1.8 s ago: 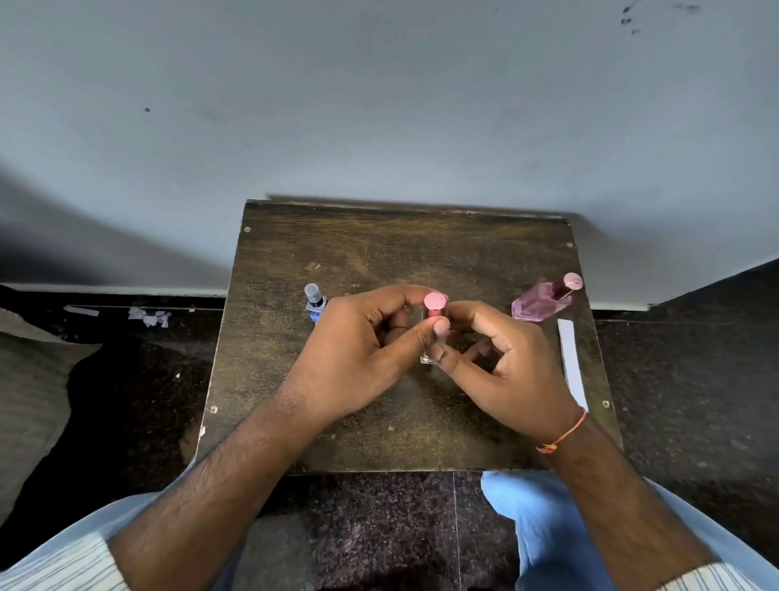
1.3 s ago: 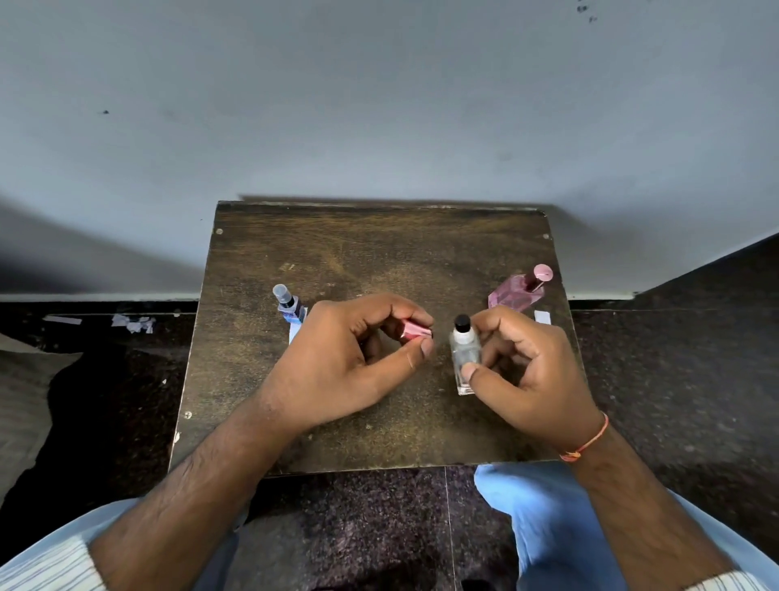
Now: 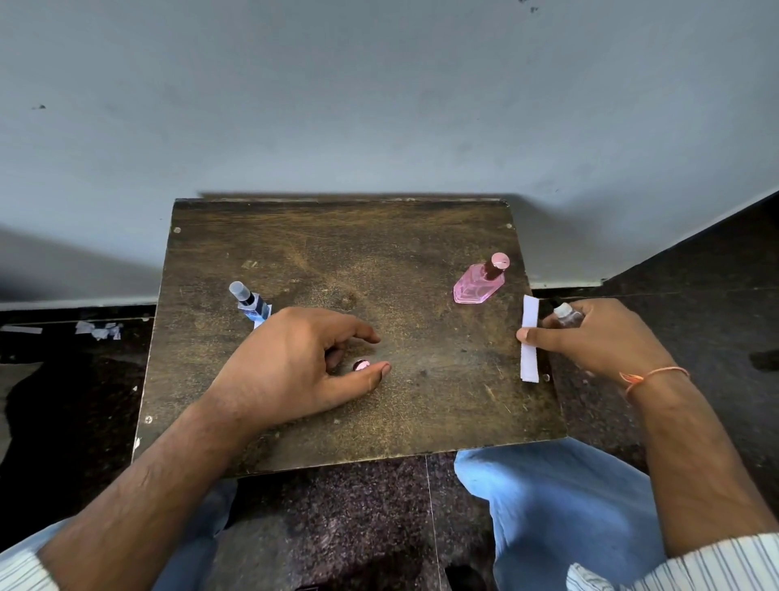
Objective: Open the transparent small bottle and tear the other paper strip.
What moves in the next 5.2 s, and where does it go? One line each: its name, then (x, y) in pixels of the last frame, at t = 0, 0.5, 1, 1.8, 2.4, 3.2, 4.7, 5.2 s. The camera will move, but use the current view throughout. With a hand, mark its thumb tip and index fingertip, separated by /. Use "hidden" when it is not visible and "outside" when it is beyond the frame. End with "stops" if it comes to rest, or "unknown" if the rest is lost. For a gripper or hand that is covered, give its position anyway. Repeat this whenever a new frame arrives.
small clear glass spray bottle: (571, 318) (579, 333) (458, 330) (453, 326) (435, 326) (435, 321) (442, 318) (438, 323)
stack of white paper strips: (529, 339) (520, 352) (364, 328) (355, 325) (330, 315) (326, 299) (354, 338) (340, 349)
single white paper strip: hidden hidden hidden hidden hidden hidden (373, 330) (382, 359)
left hand: (386, 368)/(380, 340) (383, 351)/(380, 337) (380, 344)/(390, 322) (367, 338)/(381, 318) (366, 340)/(366, 331) (372, 340)/(363, 336) (373, 328)/(376, 359) (380, 349)/(374, 381)
right hand: (515, 332)/(541, 334) (518, 356)/(537, 360) (399, 324)/(412, 341) (400, 322)/(404, 335) (383, 317)/(384, 331) (379, 316)/(387, 329) (392, 324)/(387, 304) (386, 330)/(380, 312)

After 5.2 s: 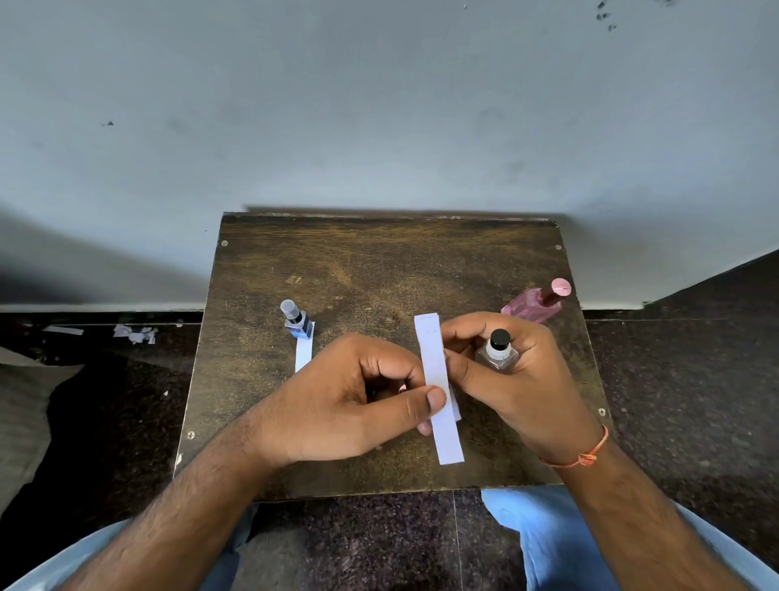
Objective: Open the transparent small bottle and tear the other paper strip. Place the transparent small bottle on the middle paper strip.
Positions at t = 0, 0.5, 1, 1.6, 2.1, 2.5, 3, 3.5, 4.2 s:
small clear glass spray bottle: (498, 353) (504, 359) (499, 365) (500, 362) (501, 362) (555, 381) (619, 341) (598, 340) (518, 345)
stack of white paper strips: (454, 405) (455, 387) (438, 385) (439, 380) (444, 384) (534, 431) (604, 389) (561, 379) hidden
single white paper strip: (438, 389) (437, 381) (419, 388) (423, 402) (424, 402) (430, 395) (434, 378) (431, 374) (434, 390)
left hand: (438, 379)/(431, 413) (425, 342)/(430, 351) (422, 341)/(426, 345) (423, 347)/(432, 350) (433, 350)/(439, 354) (437, 354)/(436, 360) (436, 337)/(431, 350) (427, 342)/(427, 354) (435, 356)/(440, 354)
right hand: (441, 357)/(435, 338) (448, 347)/(454, 336) (445, 349)/(446, 337) (457, 341)/(457, 338) (458, 339)/(461, 340) (511, 397)/(535, 401) (588, 352)/(623, 373) (542, 351)/(587, 371) (457, 344)/(455, 343)

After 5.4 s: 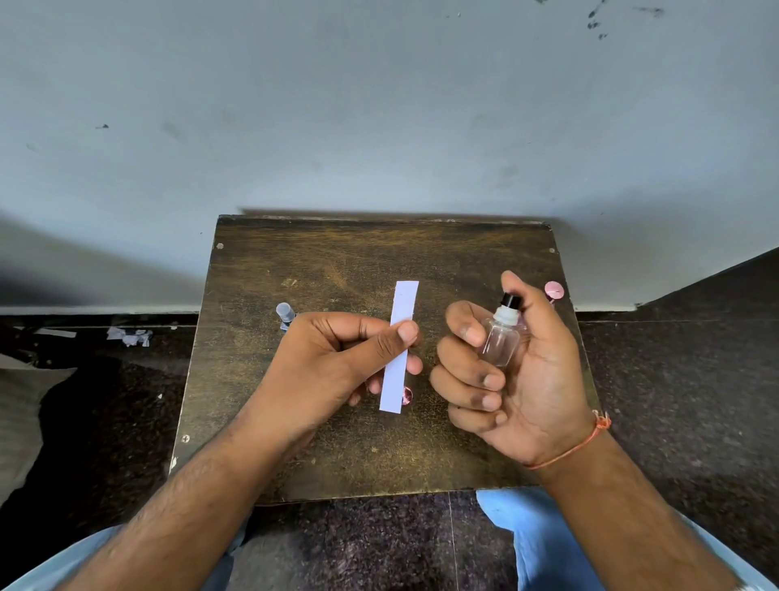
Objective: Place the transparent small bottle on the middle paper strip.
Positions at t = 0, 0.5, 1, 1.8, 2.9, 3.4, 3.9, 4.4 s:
small clear glass spray bottle: (500, 340) (492, 352) (494, 352) hidden hidden hidden (472, 352) (434, 392)
single white paper strip: (397, 347) (397, 347) (406, 351) (409, 364) (398, 362) (404, 363) (389, 351) (391, 350)
left hand: (408, 326)/(416, 351) (408, 328)/(417, 353) (416, 332)/(421, 358) (424, 345)/(427, 369) (424, 344)/(424, 370) (426, 348)/(426, 372) (415, 334)/(403, 361) (415, 341)/(398, 370)
right hand: (493, 277)/(472, 340) (505, 269)/(469, 350) (504, 270)/(468, 351) (448, 303)/(435, 304) (454, 305)/(425, 314) (458, 308)/(427, 305) (426, 373)/(419, 325) (395, 413)/(398, 375)

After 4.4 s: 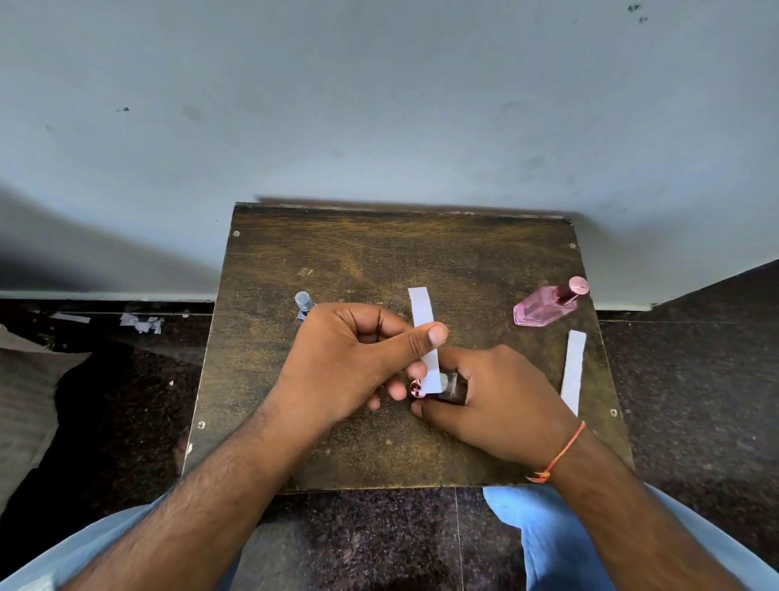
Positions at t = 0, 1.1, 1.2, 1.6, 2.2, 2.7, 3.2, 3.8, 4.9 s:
small clear glass spray bottle: (452, 386) (484, 351) (484, 350) (488, 345) (481, 351) (464, 350) (462, 343) (464, 345) (435, 305)
pink bottle cap: (416, 389) (452, 342) (453, 341) (450, 333) (439, 329) (430, 301) (441, 303) (443, 302) (453, 283)
single white paper strip: (426, 340) (417, 362) (418, 362) (418, 377) (418, 377) (418, 377) (418, 377) (418, 377) (412, 365)
left hand: (437, 333)/(418, 363) (422, 358)/(404, 363) (421, 357)/(402, 362) (425, 338)/(413, 347) (439, 335)/(432, 360) (416, 294)/(437, 323) (444, 305)/(443, 332) (445, 313)/(451, 319) (424, 364)/(418, 309)
right hand: (412, 406)/(415, 367) (443, 358)/(451, 348) (443, 357)/(452, 347) (438, 349)/(445, 336) (436, 356)/(444, 338) (428, 353)/(427, 309) (427, 345)/(444, 275) (436, 351)/(438, 287) (439, 314)/(441, 282)

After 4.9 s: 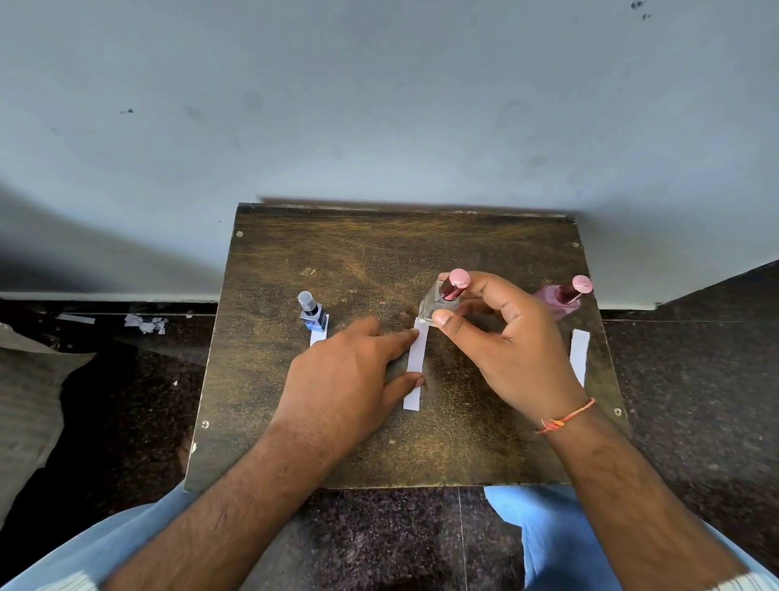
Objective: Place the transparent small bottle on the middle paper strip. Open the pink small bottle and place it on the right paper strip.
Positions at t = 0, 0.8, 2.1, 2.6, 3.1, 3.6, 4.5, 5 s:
small clear glass spray bottle: (438, 305) (424, 312) (429, 321) (430, 321) (427, 309) (421, 318) stops
pink bottle cap: (455, 283) (436, 294) (435, 302) (437, 302) (436, 290) (429, 298) stops
stack of white paper strips: (579, 359) (579, 359) (579, 359) (579, 359) (579, 359) (579, 359) (581, 378) (611, 371)
left hand: (427, 363)/(420, 308) (415, 362)/(408, 346) (522, 469)/(462, 460) (509, 520)/(448, 489) (477, 485)/(417, 474) (482, 481)/(421, 472) (561, 456)/(504, 458) (562, 440)/(514, 451)
right hand: (442, 313)/(444, 281) (429, 324)/(430, 283) (455, 360)/(458, 303) (423, 341)/(437, 293) (431, 321)/(432, 285) (427, 330)/(426, 289) (573, 362)/(619, 358) (598, 368)/(611, 338)

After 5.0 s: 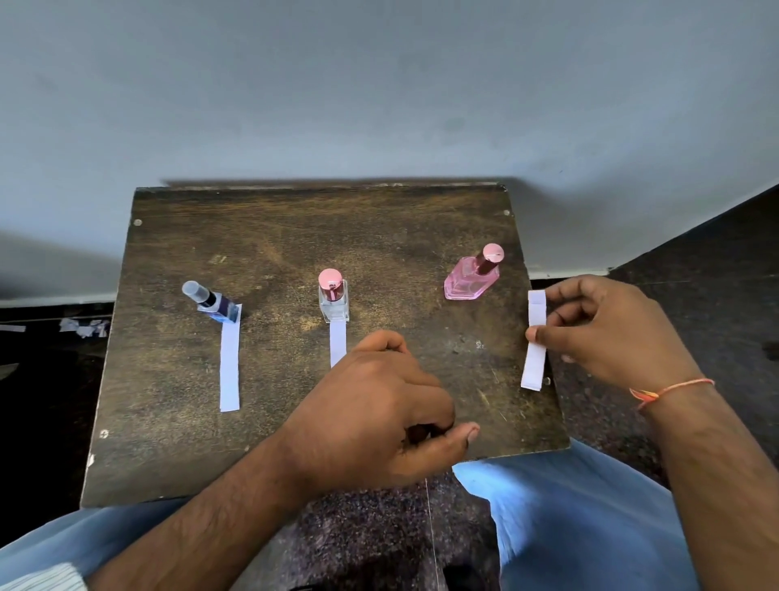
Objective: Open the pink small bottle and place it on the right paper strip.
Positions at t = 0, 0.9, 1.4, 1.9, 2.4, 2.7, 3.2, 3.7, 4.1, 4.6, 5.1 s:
stack of white paper strips: (534, 340) (431, 364) (429, 361) (439, 351) (437, 348) (436, 347) (429, 350) (425, 365) (431, 387) (436, 382) (425, 382)
left hand: (474, 417)/(428, 431) (409, 366)/(419, 370) (415, 375)/(423, 383) (428, 379)/(435, 373) (428, 381)/(437, 368) (424, 377)/(434, 366) (415, 370)/(416, 364) (410, 370)/(409, 367) (415, 371)/(403, 375) (418, 382)/(401, 363) (408, 337)/(417, 335)
right hand: (526, 338)/(539, 306) (437, 358)/(429, 332) (438, 361)/(430, 333) (449, 352)/(435, 326) (446, 352)/(429, 321) (451, 352)/(431, 322) (447, 354)/(431, 325) (444, 311)/(418, 338) (439, 287)/(414, 318) (448, 358)/(417, 327) (417, 357)/(407, 331)

